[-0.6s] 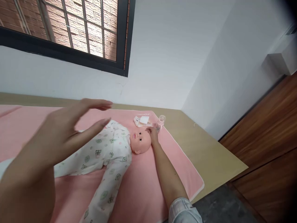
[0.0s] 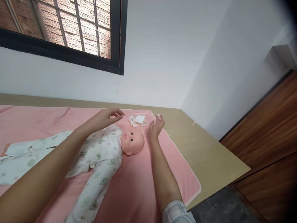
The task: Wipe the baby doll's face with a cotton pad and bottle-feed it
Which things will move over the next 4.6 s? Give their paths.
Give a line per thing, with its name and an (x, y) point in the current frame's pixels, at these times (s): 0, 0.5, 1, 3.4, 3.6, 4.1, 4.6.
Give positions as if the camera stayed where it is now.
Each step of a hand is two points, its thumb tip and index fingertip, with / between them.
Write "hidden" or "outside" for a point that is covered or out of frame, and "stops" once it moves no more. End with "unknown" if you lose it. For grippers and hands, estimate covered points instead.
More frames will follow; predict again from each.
pink baby bottle with handles: (158, 123) (155, 124) (134, 113) hidden (72, 122) stops
clear bottle cap: (160, 117) (153, 117) hidden (140, 131) (140, 131) (141, 131) (143, 129)
left hand: (123, 118)/(123, 117) (114, 119)/(115, 119) (118, 126)/(117, 109) unknown
right hand: (154, 122)/(155, 116) (151, 124)/(163, 120) (126, 115)/(139, 106) (147, 133)/(153, 126) (147, 132)/(153, 126) (146, 132)/(153, 126) (152, 126)/(151, 123)

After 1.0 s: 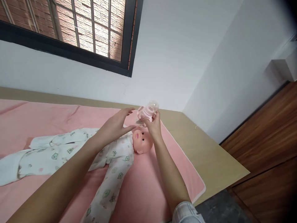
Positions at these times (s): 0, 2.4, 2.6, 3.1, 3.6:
pink baby bottle with handles: (147, 114) hidden (87, 119) stops
clear bottle cap: (153, 107) (156, 131) (156, 131) (157, 130) (165, 128)
right hand: (143, 116)/(152, 107) (154, 133)/(159, 127) (153, 133)/(159, 127) (153, 132)/(159, 127) (159, 126)/(158, 124)

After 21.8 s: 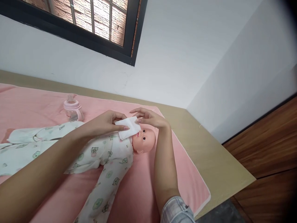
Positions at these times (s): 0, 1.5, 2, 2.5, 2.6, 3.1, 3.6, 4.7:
white cotton pad: (129, 127) (129, 137) (132, 138) (130, 134) (130, 134) (132, 133) (133, 131) (134, 131)
left hand: (129, 128)/(128, 128) (132, 134)/(132, 135) (134, 135)/(135, 136) (133, 130)/(133, 131) (133, 130)/(133, 131) (133, 129)/(134, 132) (132, 126)/(136, 128) (132, 126)/(137, 128)
right hand: (137, 121)/(131, 114) (145, 116)/(145, 111) (142, 121)/(141, 117) stops

